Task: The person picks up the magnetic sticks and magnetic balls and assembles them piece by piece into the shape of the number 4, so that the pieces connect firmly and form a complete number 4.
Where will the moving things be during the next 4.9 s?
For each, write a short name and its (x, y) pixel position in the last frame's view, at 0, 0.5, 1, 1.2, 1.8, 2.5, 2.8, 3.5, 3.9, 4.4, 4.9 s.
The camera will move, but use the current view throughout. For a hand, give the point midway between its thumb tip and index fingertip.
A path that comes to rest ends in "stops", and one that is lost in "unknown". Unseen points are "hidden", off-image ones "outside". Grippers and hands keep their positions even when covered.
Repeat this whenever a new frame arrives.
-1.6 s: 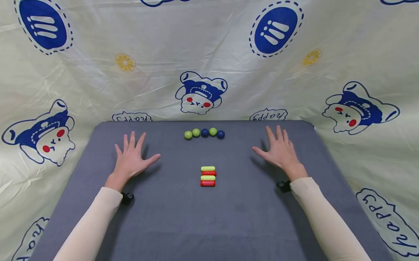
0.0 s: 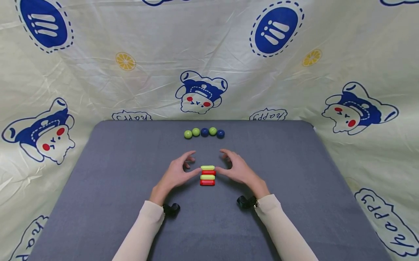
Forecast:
light green magnetic stick: (208, 167) (208, 167) (208, 168) (208, 168) (209, 158) (206, 152) stops
left hand: (206, 160) (210, 163) (210, 166) (211, 166) (212, 158) (209, 151) (210, 151) (210, 151) (210, 150) (210, 150) (200, 134)
right hand: (225, 158) (219, 163) (219, 165) (219, 165) (219, 158) (216, 152) stops

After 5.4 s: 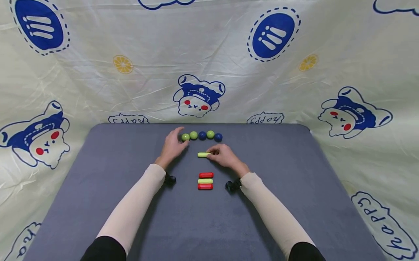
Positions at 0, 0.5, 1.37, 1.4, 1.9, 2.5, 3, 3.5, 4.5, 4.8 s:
green magnetic ball: (185, 137) (186, 138) (185, 146) (185, 147) (191, 154) stops
left hand: (194, 134) (195, 137) (194, 145) (194, 146) (199, 153) stops
right hand: (215, 154) (214, 154) (214, 154) (214, 154) (214, 154) (214, 154) (213, 153) (213, 153) (224, 133) (225, 135)

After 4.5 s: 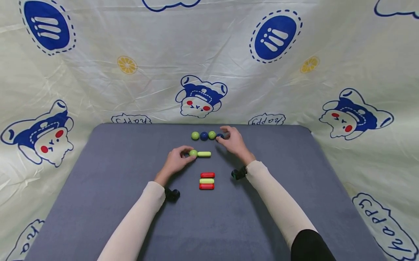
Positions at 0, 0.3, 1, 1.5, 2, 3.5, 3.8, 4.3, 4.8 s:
blue magnetic ball: (220, 137) (220, 137) (220, 138) (221, 140) (221, 147) (214, 154) (213, 154) (213, 156) (204, 162)
right hand: (225, 133) (227, 135) (227, 138) (230, 139) (229, 145) (223, 152) (222, 154) (221, 156) (214, 160)

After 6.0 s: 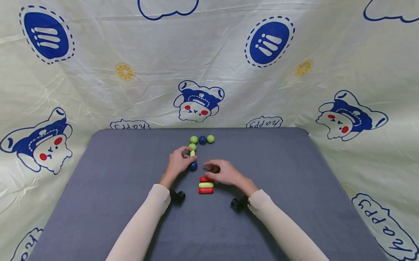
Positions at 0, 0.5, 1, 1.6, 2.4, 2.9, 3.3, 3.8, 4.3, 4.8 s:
red magnetic stick: (206, 180) (206, 180) (207, 179) (208, 174) (207, 168) stops
right hand: (211, 169) (215, 175) (216, 177) (218, 172) (217, 167) (214, 166) (214, 165) (215, 160) (219, 143) (221, 137)

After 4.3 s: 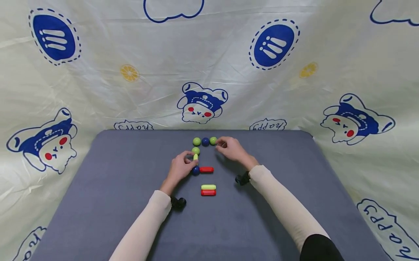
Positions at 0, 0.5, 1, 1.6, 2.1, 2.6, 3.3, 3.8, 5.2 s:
green magnetic ball: (213, 141) (213, 141) (213, 140) (213, 140) (214, 140) (214, 140) (218, 142) (221, 151) (221, 166)
right hand: (222, 145) (224, 139) (222, 138) (221, 139) (222, 139) (221, 140) (226, 141) (229, 151) (229, 165)

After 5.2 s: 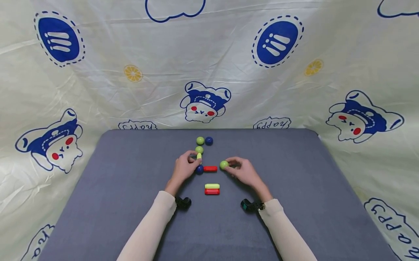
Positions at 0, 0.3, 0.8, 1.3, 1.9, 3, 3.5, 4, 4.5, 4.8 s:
light green magnetic stick: (212, 186) (212, 186) (212, 186) (212, 186) (212, 186) (212, 186) (210, 185) (210, 181) (215, 168) (215, 160)
right hand: (232, 164) (232, 166) (231, 167) (230, 167) (232, 164) (218, 182) (218, 184) (218, 180) (221, 167) (222, 161)

